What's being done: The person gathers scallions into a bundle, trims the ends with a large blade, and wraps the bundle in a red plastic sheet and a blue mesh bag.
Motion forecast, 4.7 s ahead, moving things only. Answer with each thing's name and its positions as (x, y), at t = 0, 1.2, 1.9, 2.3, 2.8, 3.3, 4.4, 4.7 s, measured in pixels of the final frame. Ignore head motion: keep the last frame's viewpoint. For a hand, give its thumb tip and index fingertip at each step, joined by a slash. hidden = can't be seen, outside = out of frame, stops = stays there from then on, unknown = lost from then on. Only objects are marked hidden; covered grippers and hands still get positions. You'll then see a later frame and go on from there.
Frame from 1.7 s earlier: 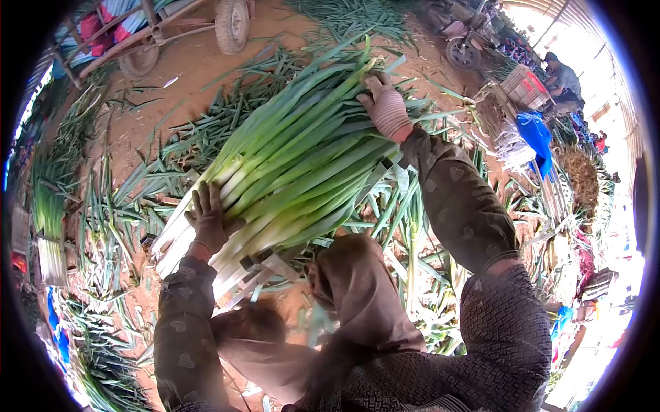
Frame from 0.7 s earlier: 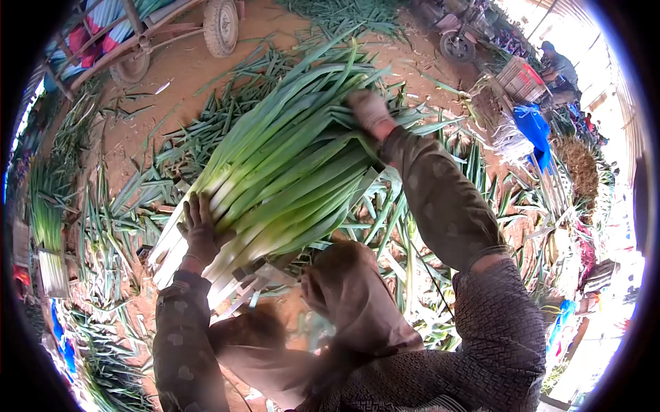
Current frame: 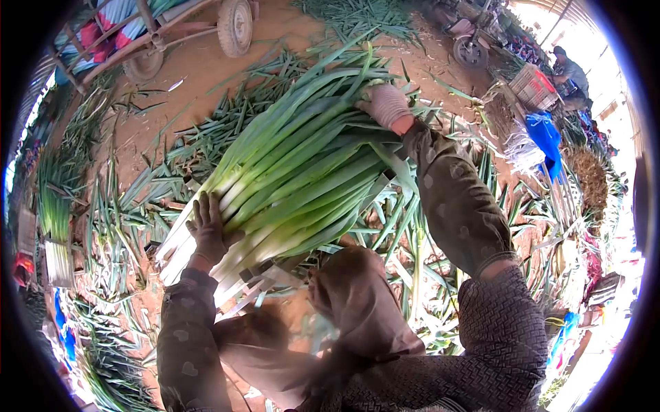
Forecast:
hinged metal bar: (280, 277) (280, 277) (280, 277) (280, 277) (280, 277) (291, 276) (295, 287) (305, 304)
left hand: (243, 235)/(212, 193) (244, 237)/(209, 197) (245, 239)/(208, 200) (223, 223)/(199, 194) (251, 244)/(208, 200) (251, 237)/(222, 196) (244, 242)/(214, 200) (239, 235)/(211, 197)
right hand: (357, 104)/(367, 96) (364, 94)/(367, 91) (335, 151)/(311, 110) (303, 205)/(269, 173) (299, 211)/(274, 180) (311, 289)/(320, 266) (328, 334)/(335, 319) (348, 334)/(355, 317)

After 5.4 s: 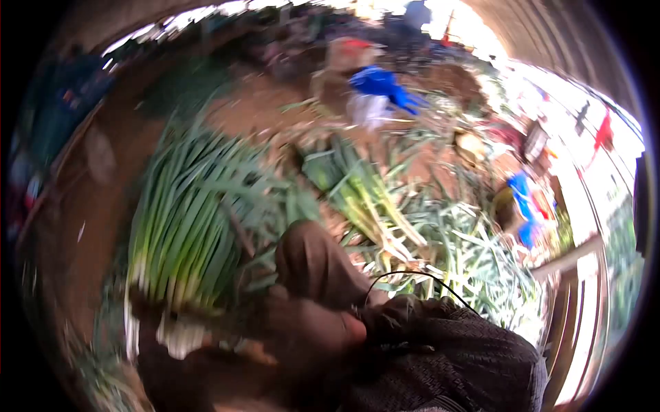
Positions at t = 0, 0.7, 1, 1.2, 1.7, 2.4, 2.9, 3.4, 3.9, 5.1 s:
hinged metal bar: (211, 321) (158, 271) (164, 264) (156, 260) (158, 275) (152, 279) (160, 276) (157, 277) (204, 316) (243, 331)
left hand: (164, 293)/(138, 277) (156, 300)/(137, 290) (161, 299)/(136, 289) (163, 299)/(135, 289) (167, 303)/(135, 291) (161, 313)/(131, 297) (162, 312)/(131, 296) (162, 312)/(131, 295) (161, 314)/(132, 296) (149, 317)/(132, 300)
right hand: (271, 345)/(251, 327) (109, 262)/(106, 244) (116, 257)/(117, 236) (115, 254)/(112, 237) (120, 255)/(114, 270) (107, 281)/(117, 275) (109, 277)/(114, 274) (100, 272)/(104, 270) (201, 338)/(191, 334) (359, 262)/(360, 258)

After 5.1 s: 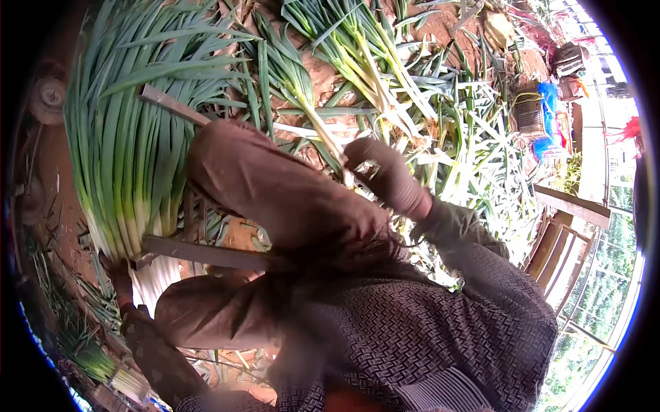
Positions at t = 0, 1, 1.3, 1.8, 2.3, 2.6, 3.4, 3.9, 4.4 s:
pair of scallions: hidden hidden hidden (360, 70) (361, 47) (358, 47) (364, 57) (387, 61) (380, 83)
single scallion: (359, 43) (347, 57) (369, 53) (344, 65) stops
left hand: (120, 258)/(100, 250) (119, 262)/(99, 255) (118, 262)/(99, 255) (117, 266)/(98, 260) (119, 264)/(101, 258) (122, 262)/(99, 258) (389, 169)/(368, 169) (384, 170)/(387, 175) (381, 164)/(381, 175)
right hand: (348, 165)/(349, 159) (351, 137)/(356, 136) (367, 106)/(374, 110) (396, 112)/(399, 110) (382, 91)/(376, 99) (384, 99)/(376, 108) (364, 133)/(361, 140) (413, 145)/(400, 152) (379, 173)/(371, 176)

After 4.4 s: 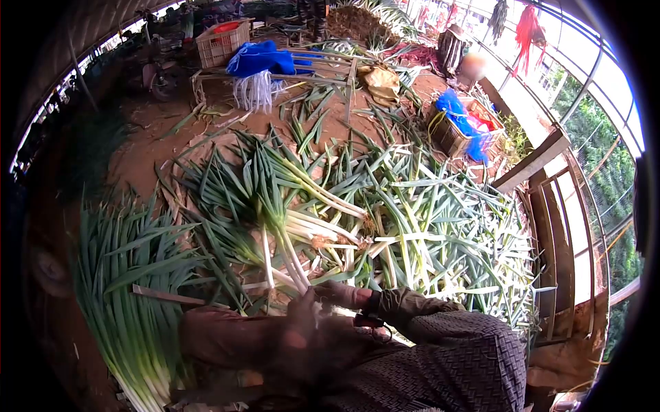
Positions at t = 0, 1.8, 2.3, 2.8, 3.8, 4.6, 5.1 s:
pair of scallions: (280, 232) (291, 285) (293, 299) (281, 316) (106, 401) (116, 393) (121, 399)
left hand: (312, 289)/(316, 297) (308, 411)/(313, 410) outside/(309, 411) (299, 411)/(296, 405) outside outside outside
right hand: (314, 296)/(313, 300) (291, 272)/(284, 278) (314, 296)/(302, 269) (288, 305)/(279, 301) (95, 368)/(92, 377) (114, 368)/(108, 370) (119, 380)/(112, 378)

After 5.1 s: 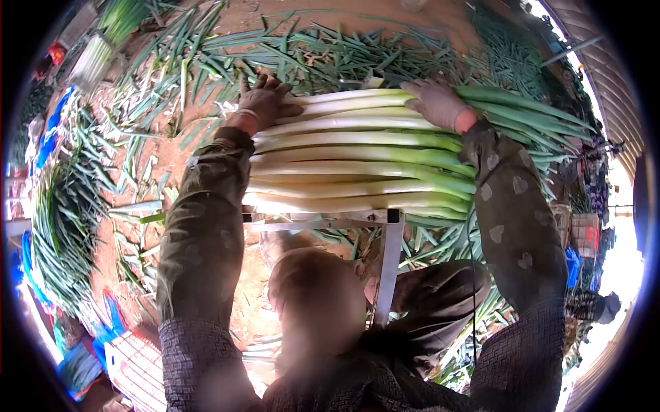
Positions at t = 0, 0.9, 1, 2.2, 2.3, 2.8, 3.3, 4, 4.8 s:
pair of scallions: (392, 98) (394, 98) (400, 99) (432, 101) (432, 101) (432, 101) (432, 101) (422, 99) (425, 97)
left hand: (298, 109)/(287, 87) (327, 123)/(314, 88) (328, 124)/(319, 92) stops
right hand: (409, 105)/(405, 85) (404, 106)/(398, 85) (410, 106)/(403, 81) (582, 117)/(583, 113) (585, 128)/(585, 124) (331, 268)/(306, 278) (498, 47)/(495, 35) (430, 119)/(426, 104) (439, 131)/(459, 108)

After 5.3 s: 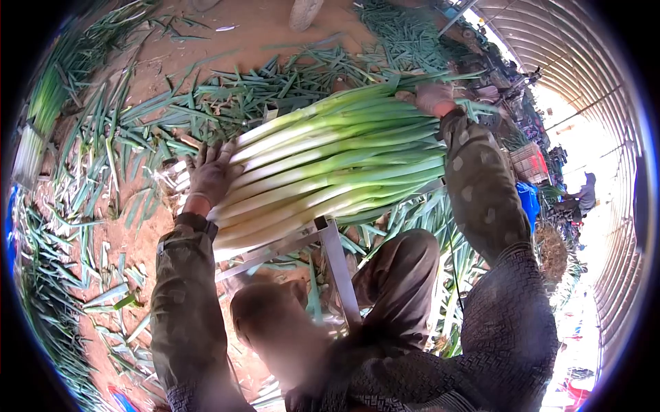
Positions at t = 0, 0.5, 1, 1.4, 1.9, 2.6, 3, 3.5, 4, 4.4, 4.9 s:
left hand: (241, 169)/(232, 142) (240, 169)/(232, 140) (241, 169)/(235, 140) (231, 163)/(226, 142) (240, 160)/(228, 148) (241, 160)/(229, 147) (240, 160)/(229, 146) (239, 158)/(228, 146) (232, 162)/(232, 143) (217, 158)/(225, 145) (203, 145)/(199, 137)
right hand: (397, 95)/(411, 81) (393, 103)/(407, 95) (366, 102)/(367, 73) (312, 130)/(320, 108) (321, 131)/(324, 106) (348, 92)/(346, 79) (344, 95)/(360, 88) (402, 91)/(406, 77) (411, 121)/(413, 97) (474, 256)/(474, 256) (420, 277)/(422, 280)

